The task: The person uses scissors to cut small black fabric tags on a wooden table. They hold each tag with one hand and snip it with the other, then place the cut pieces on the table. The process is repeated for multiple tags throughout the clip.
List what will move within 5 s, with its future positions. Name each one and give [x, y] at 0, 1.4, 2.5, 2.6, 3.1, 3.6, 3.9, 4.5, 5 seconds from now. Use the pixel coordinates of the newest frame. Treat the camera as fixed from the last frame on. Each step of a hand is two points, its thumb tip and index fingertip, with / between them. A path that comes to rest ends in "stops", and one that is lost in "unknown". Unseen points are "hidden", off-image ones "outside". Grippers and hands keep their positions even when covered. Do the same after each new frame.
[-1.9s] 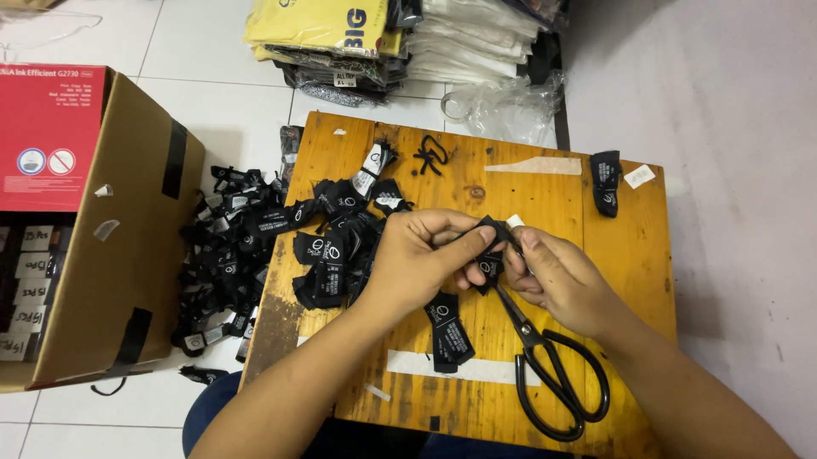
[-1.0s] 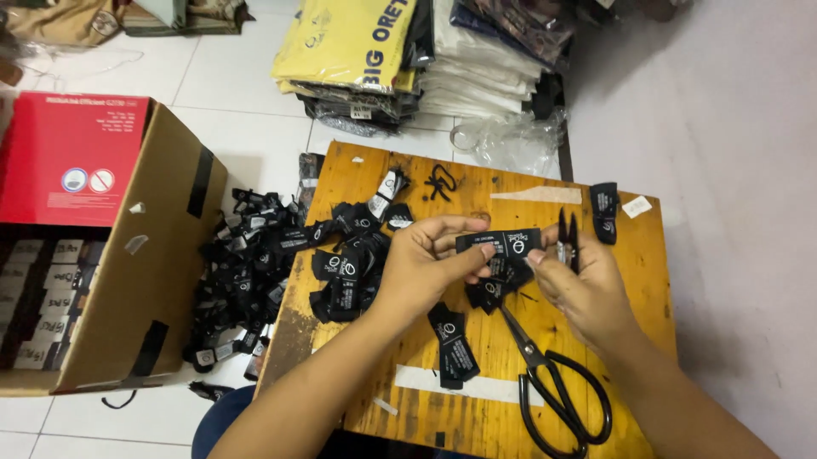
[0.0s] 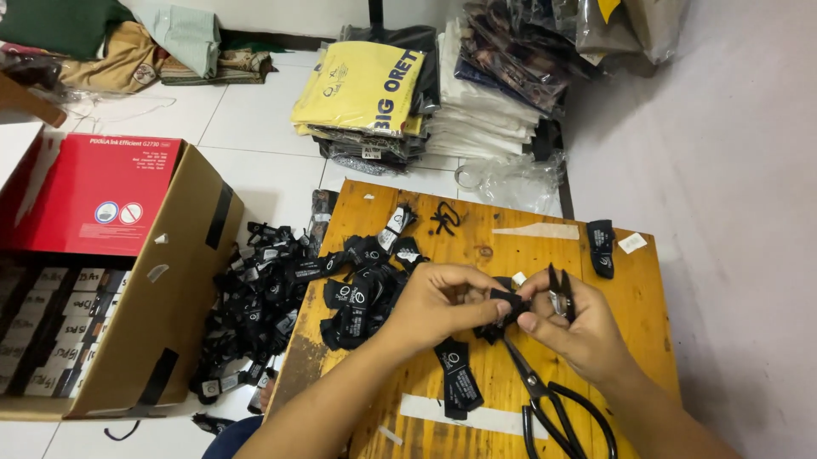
small black thread snips: [560, 297] [523, 301] stops
black fabric tag: [504, 302] [476, 281] [482, 280] stops
left hand: [505, 310]/[510, 293] [493, 289]/[498, 286] [494, 287]/[502, 285] stops
right hand: [520, 318]/[522, 301] [528, 294]/[513, 324] [526, 294]/[521, 327] stops

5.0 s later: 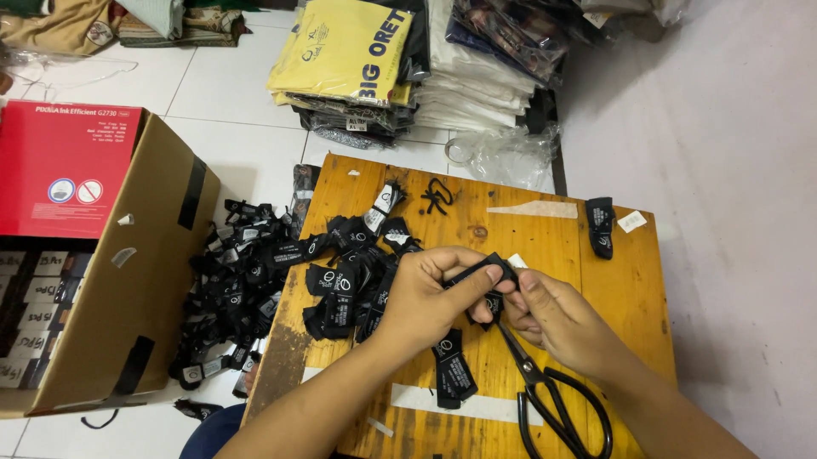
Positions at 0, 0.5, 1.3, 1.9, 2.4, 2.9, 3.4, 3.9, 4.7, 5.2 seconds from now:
left hand: [498, 272]/[505, 278] [499, 273]/[505, 277] [503, 277]/[509, 275] [503, 276]/[508, 277] [502, 277]/[507, 278] [504, 280]/[508, 279] [504, 279]/[507, 280] [505, 284]/[509, 280] stops
right hand: [524, 278]/[520, 315] [525, 278]/[520, 316] [524, 276]/[522, 315] [523, 278]/[516, 315] [523, 280]/[515, 315] [523, 279]/[501, 311] [522, 280]/[507, 315] [524, 279]/[525, 319] stops

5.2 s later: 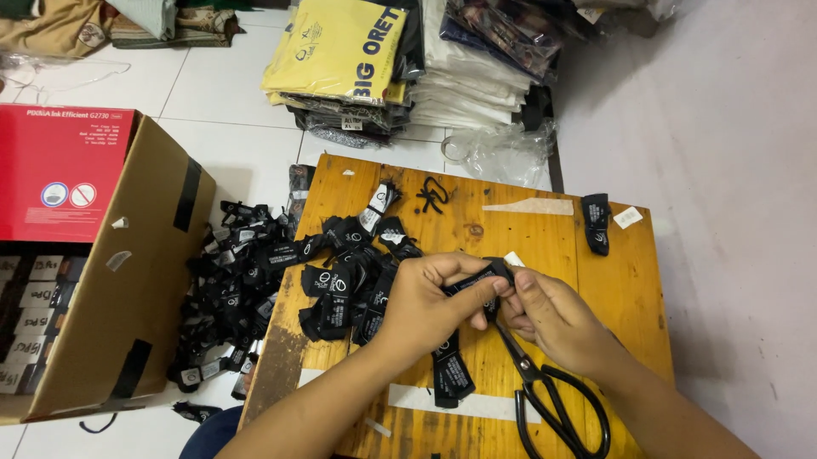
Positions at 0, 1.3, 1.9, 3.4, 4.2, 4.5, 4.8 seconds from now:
right hand: [519, 279]/[516, 317] [518, 277]/[503, 316] [518, 276]/[504, 317] [523, 272]/[520, 319] [529, 270]/[502, 311] stops

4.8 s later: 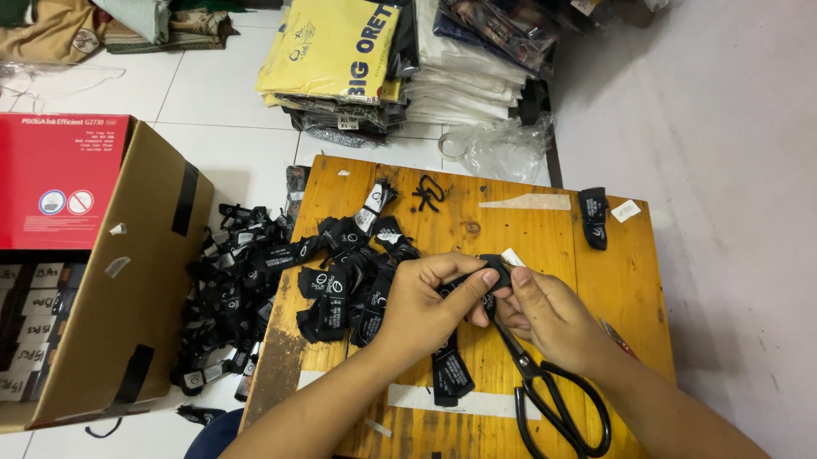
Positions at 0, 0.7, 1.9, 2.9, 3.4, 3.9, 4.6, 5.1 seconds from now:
small black thread snips: hidden hidden [549, 267] [510, 288] stops
black fabric tag: [489, 266] [487, 266] [467, 265] stops
left hand: [495, 276]/[504, 272] [495, 279]/[503, 270] [486, 264]/[494, 256] [479, 272]/[475, 271] [481, 272]/[482, 273] [481, 272]/[482, 273] [481, 273]/[478, 266] [484, 275]/[478, 266]
right hand: [523, 267]/[495, 307] [523, 269]/[496, 307] [565, 244]/[531, 276] [515, 270]/[497, 305] [514, 277]/[506, 313] [514, 276]/[509, 314] [516, 276]/[514, 315] [515, 277]/[516, 318]

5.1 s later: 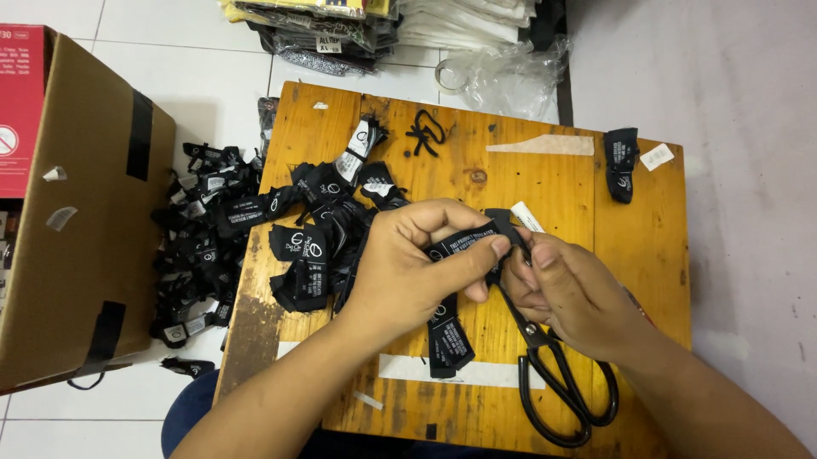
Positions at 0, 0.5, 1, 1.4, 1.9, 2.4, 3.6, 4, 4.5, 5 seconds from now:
small black thread snips: [529, 258] [528, 258] [528, 257] [528, 257] [529, 257] [531, 257] [528, 257] [530, 257] [550, 248] [592, 224]
black fabric tag: [472, 238] [469, 239] [469, 242] [470, 242] [471, 244] [475, 246] [480, 249] [482, 250] [481, 243] [515, 241]
left hand: [500, 249]/[493, 237] [498, 246]/[493, 241] [501, 247]/[495, 242] [500, 248]/[495, 242] [499, 248]/[494, 242] [502, 250]/[500, 244] [507, 255]/[507, 245] [510, 262]/[512, 241] [508, 247]/[511, 231] [488, 224]/[497, 201]
right hand: [537, 250]/[533, 296] [538, 249]/[531, 292] [541, 246]/[531, 293] [537, 250]/[531, 293] [540, 248]/[531, 292] [542, 249]/[532, 293] [536, 247]/[532, 291] [541, 238]/[528, 288] [571, 218]/[533, 264] [539, 238]/[537, 228]

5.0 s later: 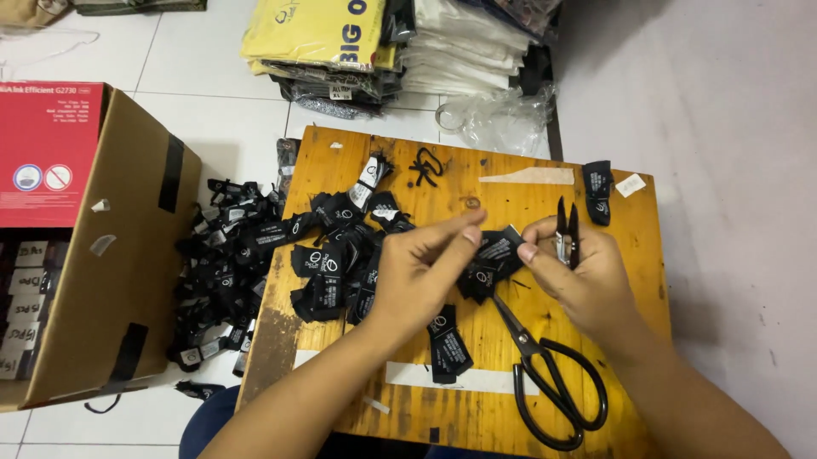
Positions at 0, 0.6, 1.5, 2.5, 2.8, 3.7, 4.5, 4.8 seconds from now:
small black thread snips: [567, 238] [539, 239] [514, 302] [525, 311] [543, 286] [562, 253] [571, 240] [572, 237]
black fabric tag: [499, 249] [479, 272] [479, 272] [479, 272] [479, 272] hidden hidden hidden
black fabric tag: [448, 340] [448, 340] [468, 346] [494, 343] [495, 314] [496, 264] [498, 262] [484, 254]
left hand: [478, 237]/[485, 219] [474, 249]/[474, 255] [450, 338]/[454, 337] [445, 356]/[430, 348] [458, 368]/[445, 320] [508, 310]/[502, 239] [500, 282]/[511, 272] [485, 266]/[495, 258]
right hand: [524, 252]/[522, 243] [511, 251]/[509, 235] [475, 345]/[479, 331] [485, 343]/[493, 349] [497, 312]/[493, 315] [510, 270]/[511, 254] [521, 253]/[518, 245] [529, 247]/[521, 242]

